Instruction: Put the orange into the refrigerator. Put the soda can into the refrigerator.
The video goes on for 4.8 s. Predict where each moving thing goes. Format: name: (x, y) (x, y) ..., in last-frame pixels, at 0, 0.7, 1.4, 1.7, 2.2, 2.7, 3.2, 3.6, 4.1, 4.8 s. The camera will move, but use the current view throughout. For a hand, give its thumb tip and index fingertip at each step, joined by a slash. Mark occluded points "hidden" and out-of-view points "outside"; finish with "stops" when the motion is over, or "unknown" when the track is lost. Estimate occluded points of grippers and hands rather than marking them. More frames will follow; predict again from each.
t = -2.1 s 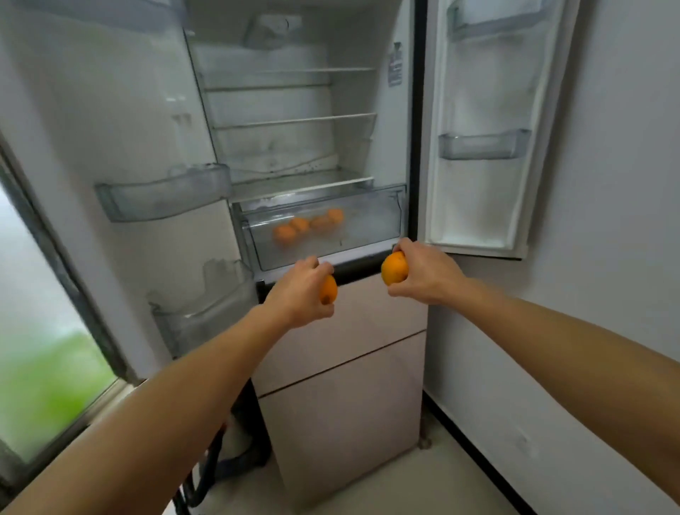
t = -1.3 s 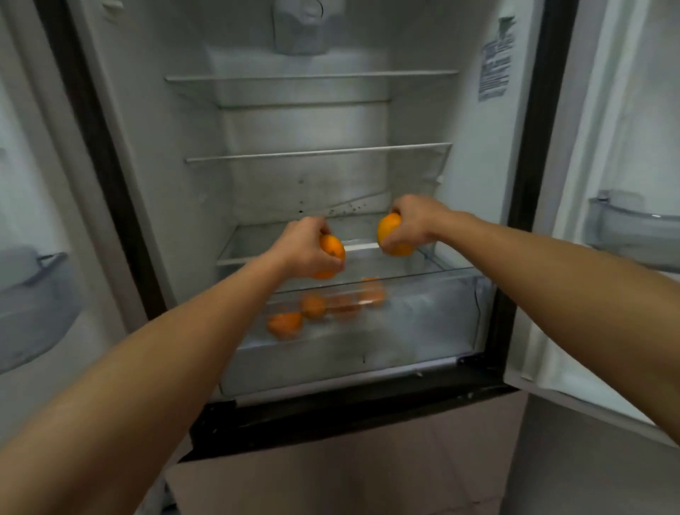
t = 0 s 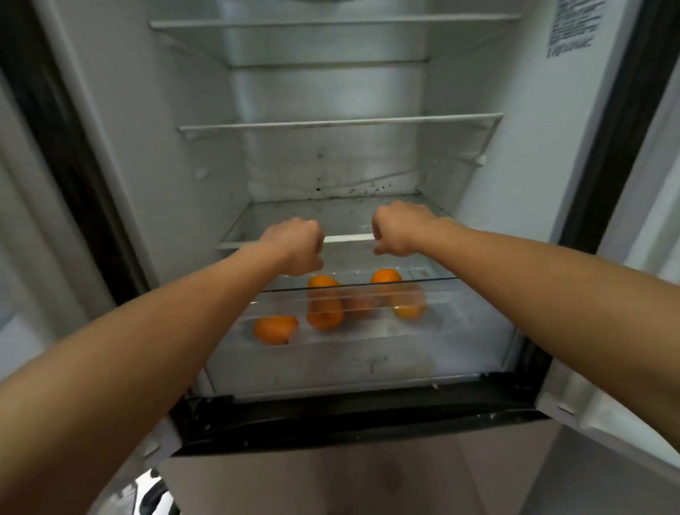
left hand: (318, 260)/(317, 251) outside unknown
right hand: (372, 250)/(381, 238) outside unknown

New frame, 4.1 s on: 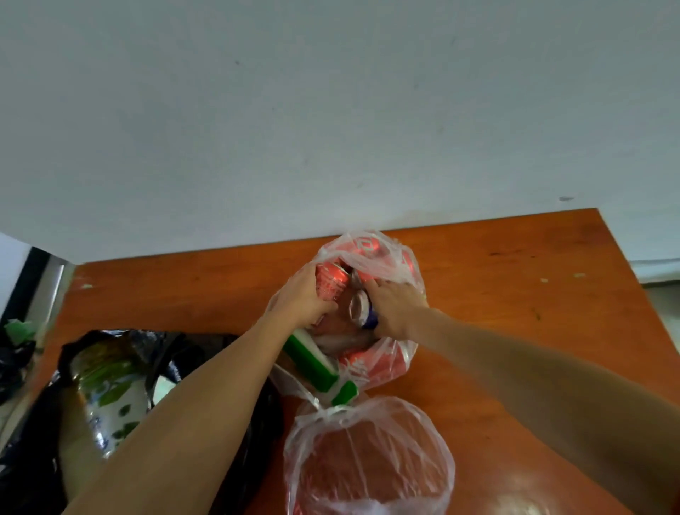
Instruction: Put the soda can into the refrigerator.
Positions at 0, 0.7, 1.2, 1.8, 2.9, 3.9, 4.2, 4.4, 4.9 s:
red cola can: (330, 282) (346, 335) hidden hidden hidden hidden hidden hidden hidden
blue Pepsi can: (368, 309) (481, 386) hidden hidden hidden hidden hidden hidden hidden
left hand: (341, 308)/(321, 264) (350, 400)/(333, 309) unknown
right hand: (372, 333)/(365, 284) (436, 435)/(514, 373) unknown

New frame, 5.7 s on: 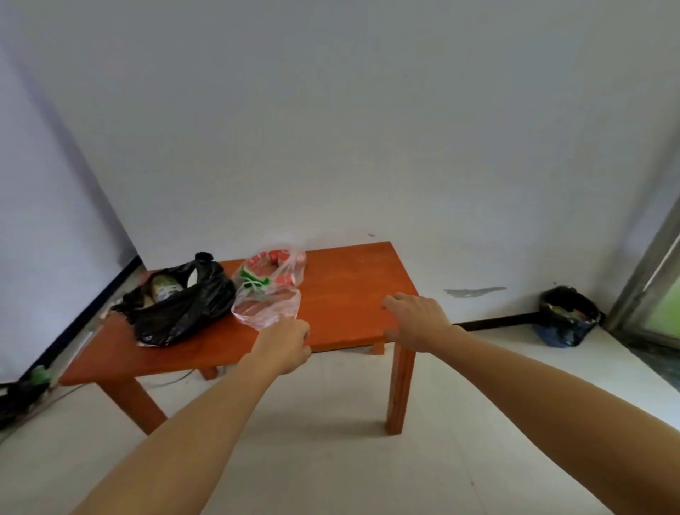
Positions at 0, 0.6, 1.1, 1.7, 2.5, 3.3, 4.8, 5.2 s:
red cola can: hidden (273, 258) (273, 258) (273, 258) (280, 256) (256, 238) outside outside
red cola can: hidden (283, 260) (283, 260) (279, 258) (288, 254) (285, 236) outside hidden
left hand: (309, 343)/(306, 334) (255, 282)/(254, 283) (247, 261)/(246, 265) (261, 258)/(266, 251) (278, 263)/(276, 251) (258, 240)/(253, 233) outside outside
right hand: (382, 325)/(381, 304) (304, 262)/(303, 251) (276, 247)/(277, 244) (280, 258)/(277, 253) (284, 260)/(287, 247) (278, 237)/(289, 227) outside unknown

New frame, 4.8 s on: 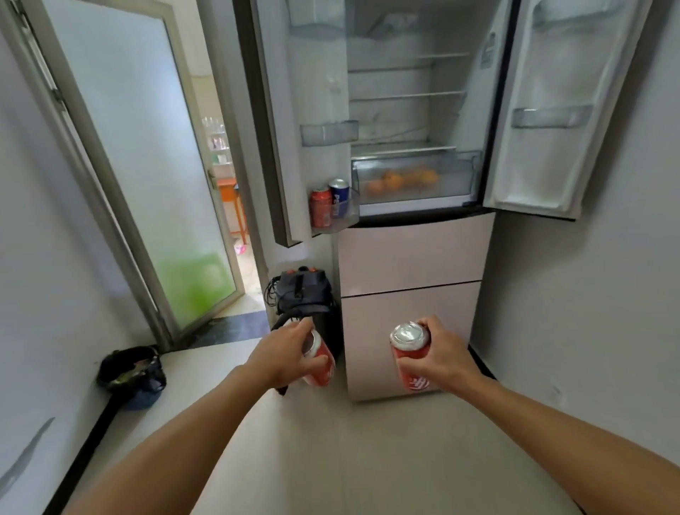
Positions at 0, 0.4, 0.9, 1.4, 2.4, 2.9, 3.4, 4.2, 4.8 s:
red cola can: (317, 358) (337, 226) (331, 89) (317, 116) (309, 117) stops
red cola can: (411, 356) (401, 222) (366, 78) (338, 110) stops
left hand: (329, 360)/(315, 336) (346, 219)/(335, 204) (346, 81)/(333, 57) (335, 102)/(319, 87) (297, 123)/(291, 114) (84, 383)/(64, 385) unknown
right hand: (398, 365)/(414, 329) (390, 223)/(404, 201) (361, 70)/(377, 54) (340, 97)/(345, 80) (324, 96)/(321, 88) (149, 292)/(136, 281) outside unknown

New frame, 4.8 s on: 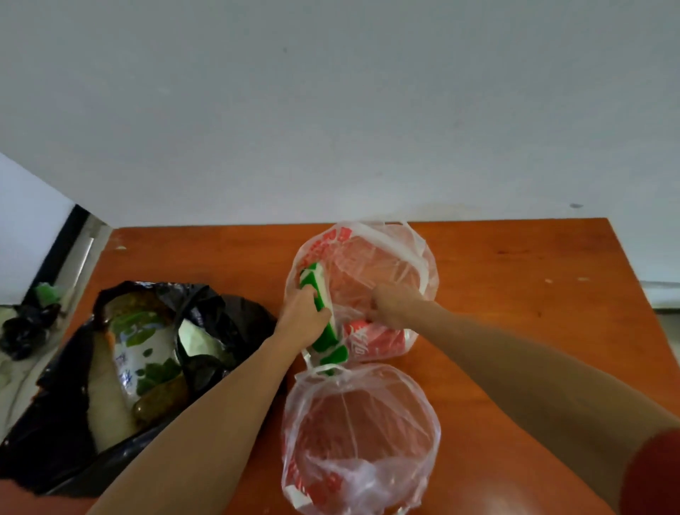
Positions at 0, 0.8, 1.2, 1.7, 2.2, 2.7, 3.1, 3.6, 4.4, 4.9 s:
red cola can: (375, 339) (372, 364) (389, 297) outside hidden hidden hidden hidden hidden hidden
green and white packet: (322, 315) (322, 312) (304, 281) (386, 362) hidden hidden hidden hidden hidden hidden
left hand: (323, 308)/(313, 300) (337, 296)/(319, 279) (318, 263)/(290, 243) (443, 405)/(428, 305) unknown
right hand: (362, 310)/(378, 317) (369, 390)/(372, 363) (369, 318)/(396, 270) outside/(654, 511) unknown

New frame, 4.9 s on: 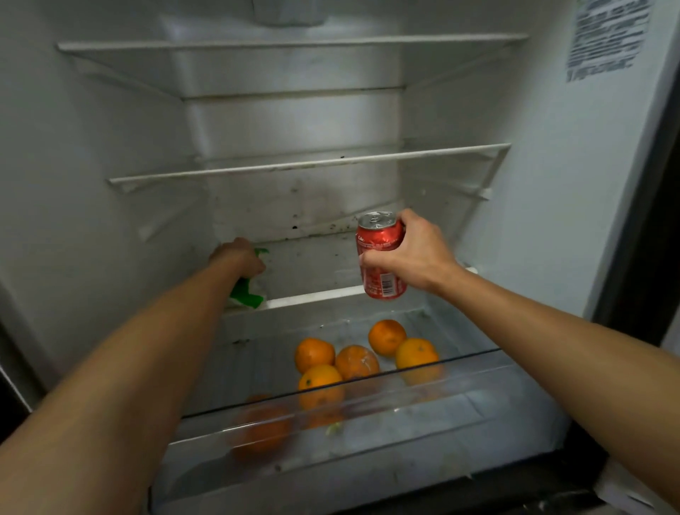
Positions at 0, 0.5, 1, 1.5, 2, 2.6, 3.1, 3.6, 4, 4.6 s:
red cola can: (381, 255) (430, 238) outside outside outside outside outside outside hidden hidden
green and white packet: (249, 281) (238, 302) stops
clear plastic fridge drawer: (361, 435) (361, 435) (361, 435) (361, 435) (361, 435) (361, 435) (384, 460) (348, 368) (341, 339) (386, 361)
left hand: (261, 268)/(239, 251) (305, 236)/(287, 229) (665, 395)/(620, 356) outside outside (596, 430)/(553, 375) (297, 490)/(265, 414) (281, 378)/(269, 329) (255, 403)/(257, 352) outside/(237, 498)
right hand: (358, 260)/(380, 226) (420, 255)/(452, 212) unknown

